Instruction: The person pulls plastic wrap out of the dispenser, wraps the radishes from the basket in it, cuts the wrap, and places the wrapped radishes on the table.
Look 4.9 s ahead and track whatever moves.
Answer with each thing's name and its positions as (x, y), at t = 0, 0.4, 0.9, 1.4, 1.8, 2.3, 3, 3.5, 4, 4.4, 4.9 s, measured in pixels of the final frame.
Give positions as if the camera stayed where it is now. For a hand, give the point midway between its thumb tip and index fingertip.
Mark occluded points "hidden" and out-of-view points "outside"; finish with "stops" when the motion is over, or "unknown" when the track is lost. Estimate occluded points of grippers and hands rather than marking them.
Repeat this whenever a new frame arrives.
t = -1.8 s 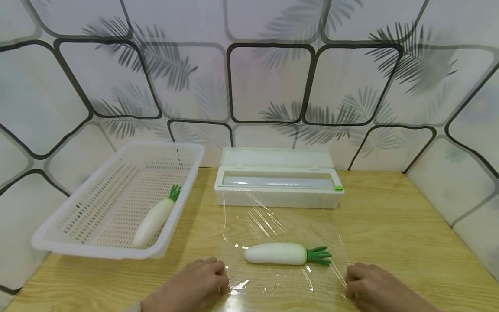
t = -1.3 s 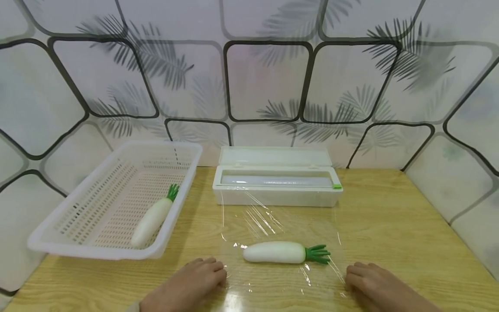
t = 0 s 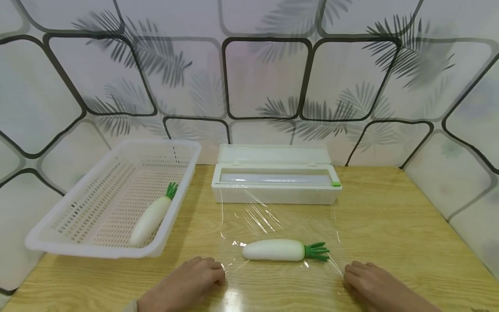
clear plastic wrap sheet: (281, 237) (281, 237) (280, 235) (280, 229) (280, 227) (280, 226) stops
left hand: (219, 285) (218, 283) (217, 281) (223, 260) (224, 246) (224, 239) (225, 236) (227, 250) (237, 241) (247, 252) (247, 242)
right hand: (342, 290) (348, 292) (344, 286) (346, 260) (345, 253) (339, 248) (334, 246) (331, 254) (335, 244) (320, 255) (320, 245)

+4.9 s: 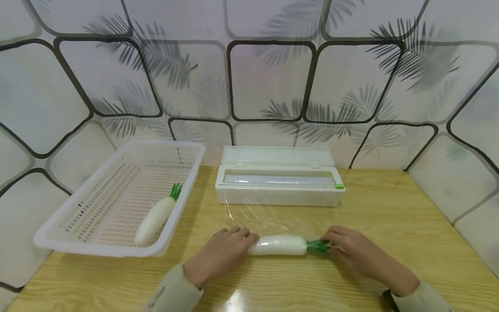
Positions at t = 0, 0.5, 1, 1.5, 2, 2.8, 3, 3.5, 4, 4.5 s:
white radish with green top: (285, 245) (284, 239) (284, 236) (284, 233) (284, 231) (282, 229) (282, 226) (281, 218) (282, 211) (282, 209)
clear plastic wrap sheet: (282, 224) (283, 220) (282, 219) (282, 217) (281, 216) (282, 216) (282, 214) (280, 211) stops
left hand: (250, 243) (250, 236) (241, 234) (237, 233) (236, 232) (235, 229) (235, 225) (236, 215) stops
right hand: (323, 247) (324, 242) (325, 240) (327, 231) (328, 234) (325, 230) (325, 225) (323, 219) stops

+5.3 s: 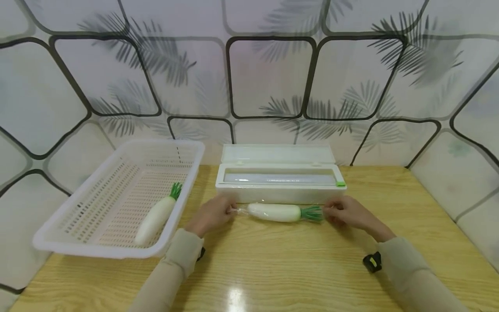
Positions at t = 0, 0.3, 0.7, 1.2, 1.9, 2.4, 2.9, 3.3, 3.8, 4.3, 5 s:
clear plastic wrap sheet: (281, 207) (281, 206) (266, 209) stops
left hand: (235, 213) (232, 210) (244, 200) (278, 196) (335, 182) (343, 184) (339, 184) (340, 186) (336, 185) (294, 185) (232, 183)
right hand: (324, 211) (334, 207) (343, 190) (335, 182) stops

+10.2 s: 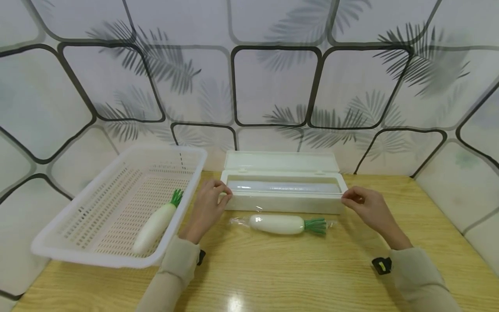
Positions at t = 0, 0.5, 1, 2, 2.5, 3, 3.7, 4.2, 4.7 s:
left hand: (231, 196) (231, 203) (229, 212) (232, 232) (234, 230) (232, 226) (246, 215) (246, 216) (251, 226)
right hand: (341, 200) (343, 206) (345, 214) (340, 228) (334, 228) (340, 222) (327, 219) (325, 221) (330, 221)

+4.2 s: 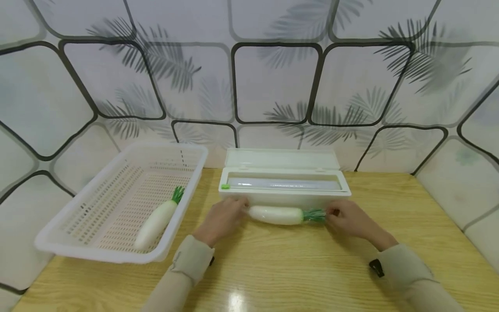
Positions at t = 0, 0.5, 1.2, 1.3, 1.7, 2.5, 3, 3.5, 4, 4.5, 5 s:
white radish with green top: (283, 216) (289, 221) (289, 222) (289, 222) (289, 222) (291, 218) (306, 215) (332, 211) (359, 216) (371, 210) (377, 211)
clear plastic wrap sheet: (283, 216) (289, 221) (289, 222) (289, 222) (289, 222) (291, 218) (306, 215) (332, 211) (359, 216) (371, 210) (377, 211)
left hand: (246, 213) (252, 223) (254, 220) (253, 220) (251, 219) (255, 211) (277, 224) (305, 224) (338, 229) (364, 232) (383, 239)
right hand: (325, 218) (330, 218) (329, 222) (329, 223) (330, 224) (332, 217) (346, 211) (366, 200) (381, 185) (377, 177) (368, 179)

